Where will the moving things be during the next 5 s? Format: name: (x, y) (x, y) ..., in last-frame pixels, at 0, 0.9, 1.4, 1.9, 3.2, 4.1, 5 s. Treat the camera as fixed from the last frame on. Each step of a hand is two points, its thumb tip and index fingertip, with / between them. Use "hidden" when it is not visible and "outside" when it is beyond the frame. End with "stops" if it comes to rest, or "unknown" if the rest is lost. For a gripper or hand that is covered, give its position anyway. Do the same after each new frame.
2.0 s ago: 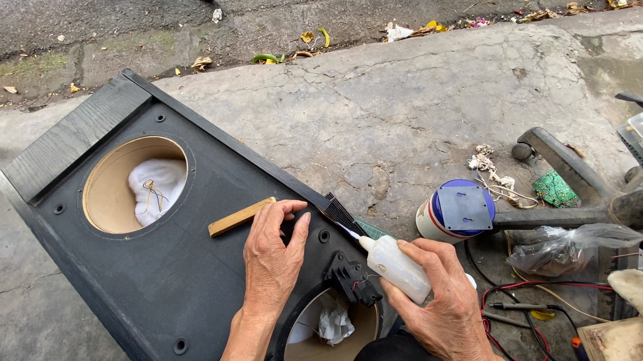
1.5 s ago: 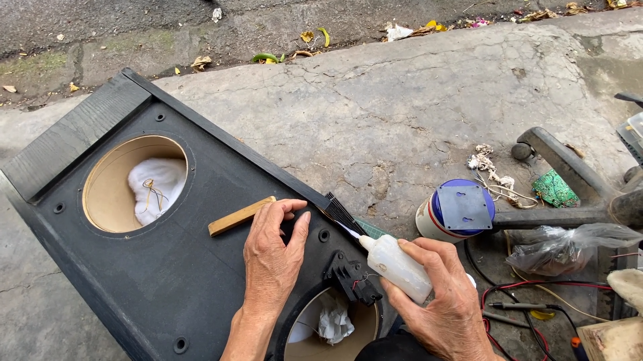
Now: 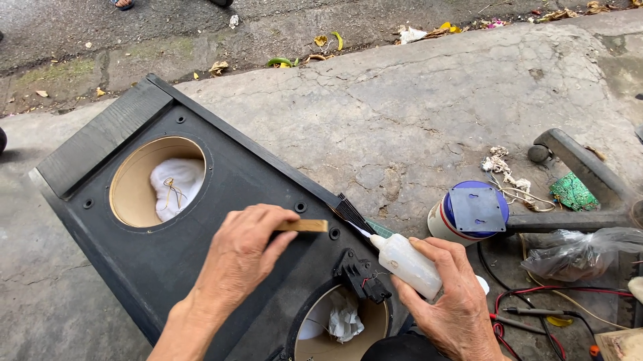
white plastic glue bottle: (409, 265) outside hidden hidden hidden hidden hidden
small wooden stick: (295, 226) (321, 223) (333, 220) (340, 218) (348, 213) (345, 216) (339, 221)
left hand: (295, 235)/(295, 220) (304, 230)/(318, 213) (331, 222)/(321, 219) (336, 223)/(322, 214) (350, 210)/(356, 188) (341, 218)/(348, 198) (341, 223)/(329, 212)
right hand: (399, 282)/(414, 241) outside unknown

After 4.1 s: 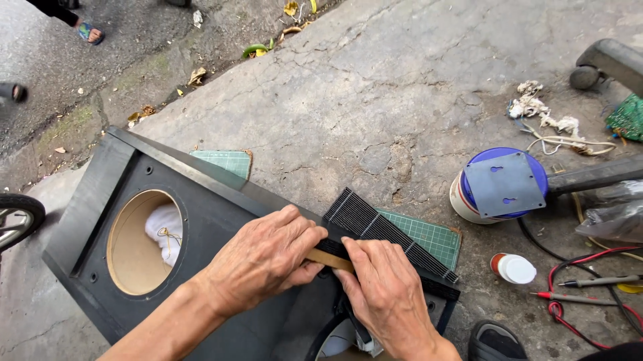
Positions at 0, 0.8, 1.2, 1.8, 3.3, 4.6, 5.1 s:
left hand: (318, 258)/(319, 236) (321, 262)/(302, 254) (319, 262)/(303, 255) (319, 265)/(303, 257) (318, 266)/(306, 253) (316, 266)/(318, 233) (324, 256)/(311, 251)
right hand: (338, 266)/(345, 238) (332, 271)/(338, 245) (331, 269)/(339, 246) (330, 269)/(339, 244) (333, 269)/(341, 246) (335, 269)/(343, 253) (336, 269)/(344, 254)

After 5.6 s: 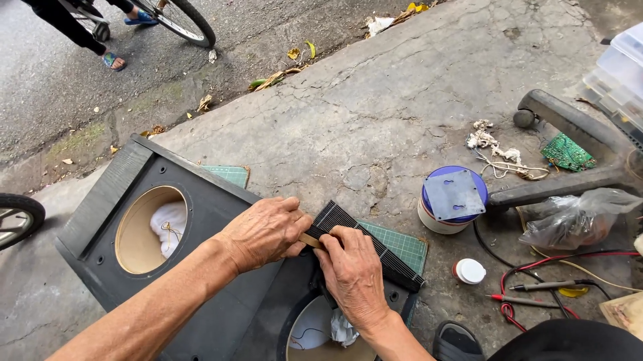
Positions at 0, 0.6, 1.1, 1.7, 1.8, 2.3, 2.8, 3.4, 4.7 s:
small wooden stick: (306, 239) (310, 240) (306, 237) (307, 239) (305, 239) (307, 237) (305, 238) (268, 243) (260, 247)
left hand: (298, 235)/(293, 230) (310, 239)/(293, 231) (303, 233)/(295, 232) (302, 234)/(295, 230) (302, 234)/(295, 231) (301, 234)/(296, 230) (299, 234)/(290, 236) (262, 244)/(253, 236) (286, 256)/(275, 212)
right hand: (318, 247)/(322, 240) (323, 248)/(325, 251) (317, 241)/(321, 252) (314, 246)/(317, 220) (314, 245)/(317, 219) (314, 241)/(317, 219) (313, 244)/(317, 222) (317, 245)/(316, 226) (301, 237)/(308, 237)

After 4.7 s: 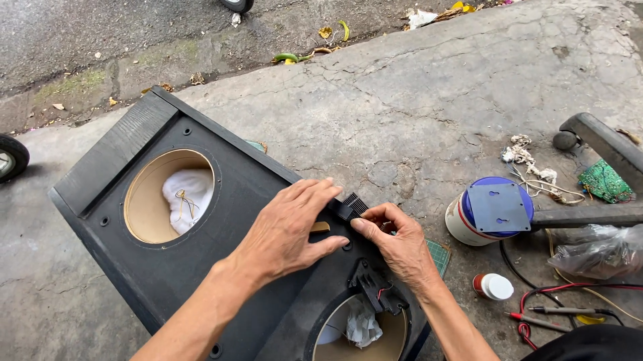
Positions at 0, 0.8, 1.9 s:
small wooden stick: (315, 228) (349, 234) (350, 222)
left hand: (344, 241)/(337, 191) (328, 236)/(331, 229) (342, 220)/(335, 215)
right hand: (355, 223)/(360, 224) (363, 254)/(366, 231) (357, 235)/(366, 208)

